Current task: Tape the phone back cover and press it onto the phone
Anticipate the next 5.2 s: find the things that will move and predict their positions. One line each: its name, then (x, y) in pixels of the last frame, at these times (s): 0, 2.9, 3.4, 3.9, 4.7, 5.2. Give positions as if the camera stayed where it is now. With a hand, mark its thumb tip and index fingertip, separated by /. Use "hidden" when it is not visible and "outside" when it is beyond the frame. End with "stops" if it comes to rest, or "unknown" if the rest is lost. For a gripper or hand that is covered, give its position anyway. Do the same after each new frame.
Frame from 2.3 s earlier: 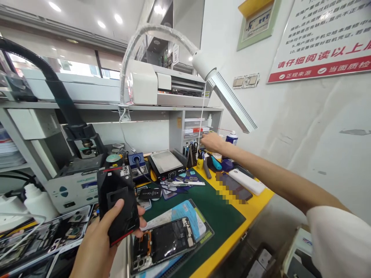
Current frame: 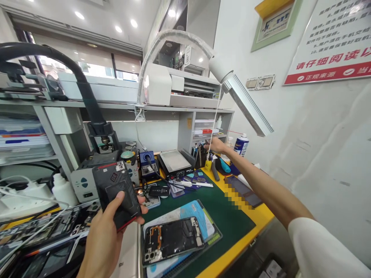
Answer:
long metal tweezers: hidden (236, 154) (233, 202) (190, 195) (185, 222) (184, 221)
red tape liner strip: (129, 222) hidden hidden hidden (129, 228) (128, 230)
right hand: (203, 144)/(206, 143) (230, 146)/(226, 154) (223, 201)/(228, 216) (170, 209)/(161, 209) (155, 228)/(147, 229) (155, 224)/(148, 228)

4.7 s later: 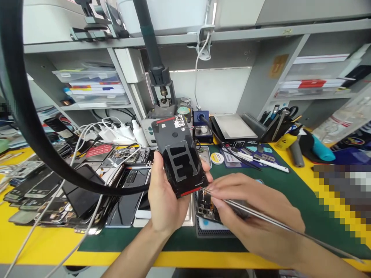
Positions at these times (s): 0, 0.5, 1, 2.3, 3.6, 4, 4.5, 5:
long metal tweezers: (272, 222) (273, 221) (272, 232) (250, 238) (236, 238) (232, 241) (230, 240) (233, 239)
right hand: (217, 201)/(211, 201) (219, 198)/(212, 201) (218, 200)/(209, 202) (208, 211)/(199, 210) (206, 215)/(195, 213) (216, 216)/(197, 212) (216, 212)/(198, 209) (208, 209)/(195, 208)

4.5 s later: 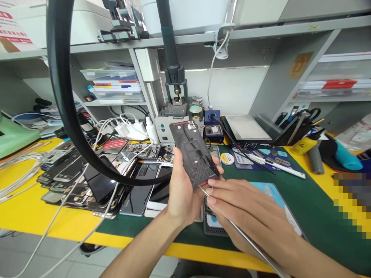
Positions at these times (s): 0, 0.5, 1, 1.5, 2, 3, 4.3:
long metal tweezers: (243, 236) (245, 235) (248, 233) (251, 233) (253, 233) (255, 232) (292, 212)
red tape liner strip: (204, 183) (204, 183) (204, 183) (205, 183) (205, 182) (206, 182) (216, 173)
left hand: (176, 146)/(216, 156) (175, 147)/(214, 155) (174, 148)/(214, 154) (175, 146)/(214, 155) (174, 147)/(214, 155) (175, 147)/(214, 157) (173, 145)/(209, 149)
right hand: (229, 208)/(211, 204) (220, 205)/(207, 202) (213, 207)/(207, 200) (216, 204)/(208, 201) (215, 203)/(210, 200) (218, 202)/(210, 200) (240, 182)/(231, 182)

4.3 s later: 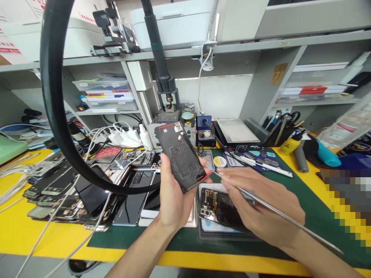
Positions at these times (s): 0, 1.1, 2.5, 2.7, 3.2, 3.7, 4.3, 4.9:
phone back cover: (180, 157) (198, 164) (219, 191) (231, 199) (237, 205) (237, 206) (240, 206) (241, 206)
long metal tweezers: (272, 208) (265, 158) (313, 189) (318, 216) (319, 220) (317, 218) (321, 215) (322, 214)
red tape liner strip: (205, 177) (234, 172) hidden hidden hidden hidden hidden hidden
red tape liner strip: (166, 127) (196, 132) (220, 147) (224, 154) (229, 162) (229, 162) (231, 164) (231, 164)
left hand: (165, 152)/(199, 154) (186, 154)/(209, 158) (210, 170)/(227, 165) (219, 189)/(225, 158) (227, 202)/(233, 162) (227, 206)/(234, 163) (231, 208)/(238, 163) (235, 208)/(238, 162)
right hand: (228, 184)/(219, 184) (237, 161)/(240, 176) (255, 173)/(255, 162) (255, 182)/(253, 177) (255, 182)/(251, 178) (257, 184)/(252, 180) stops

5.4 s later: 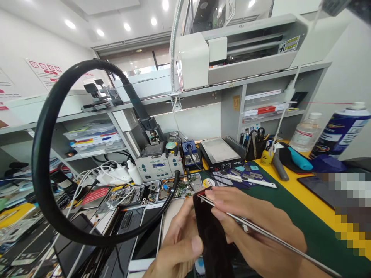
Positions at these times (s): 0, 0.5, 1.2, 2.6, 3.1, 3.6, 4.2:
phone back cover: (212, 237) (212, 237) (215, 232) (185, 220) (195, 212) (198, 208) (199, 207)
long metal tweezers: (264, 232) (264, 233) (249, 239) (249, 173) hidden hidden hidden
red tape liner strip: (202, 192) (202, 192) (203, 189) (175, 175) (189, 182) (208, 191) (209, 189)
left hand: (203, 243)/(210, 191) (203, 241)/(208, 190) (211, 237)/(206, 187) (175, 201)/(184, 186) (192, 215)/(193, 188) (200, 220)/(191, 187) (200, 219)/(191, 187)
right hand: (222, 209)/(213, 208) (219, 208)/(211, 208) (220, 211)/(210, 210) (243, 172)/(248, 179) (220, 202)/(216, 206) (209, 197)/(200, 199) (214, 198)/(211, 204)

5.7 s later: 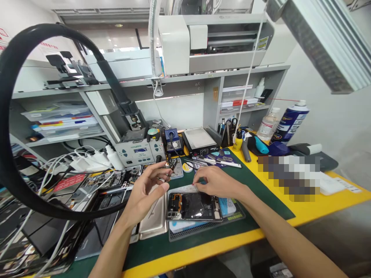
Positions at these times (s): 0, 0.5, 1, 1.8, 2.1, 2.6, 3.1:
phone back cover: (162, 175) (170, 179) (188, 195) (180, 202) (181, 208) (177, 219) (177, 219)
red tape liner strip: hidden hidden (200, 166) (200, 167) (194, 175) (183, 207) outside
left hand: (168, 180)/(168, 165) (172, 185)/(170, 166) (192, 200)/(188, 177) (191, 196)/(179, 182) (184, 185)/(184, 175) (180, 206)/(191, 212) outside
right hand: (199, 184)/(195, 191) (196, 180)/(194, 183) (201, 168)/(202, 166) (200, 169)/(201, 167) (197, 176)/(195, 176) (184, 211)/(180, 196) (212, 196)/(203, 182)

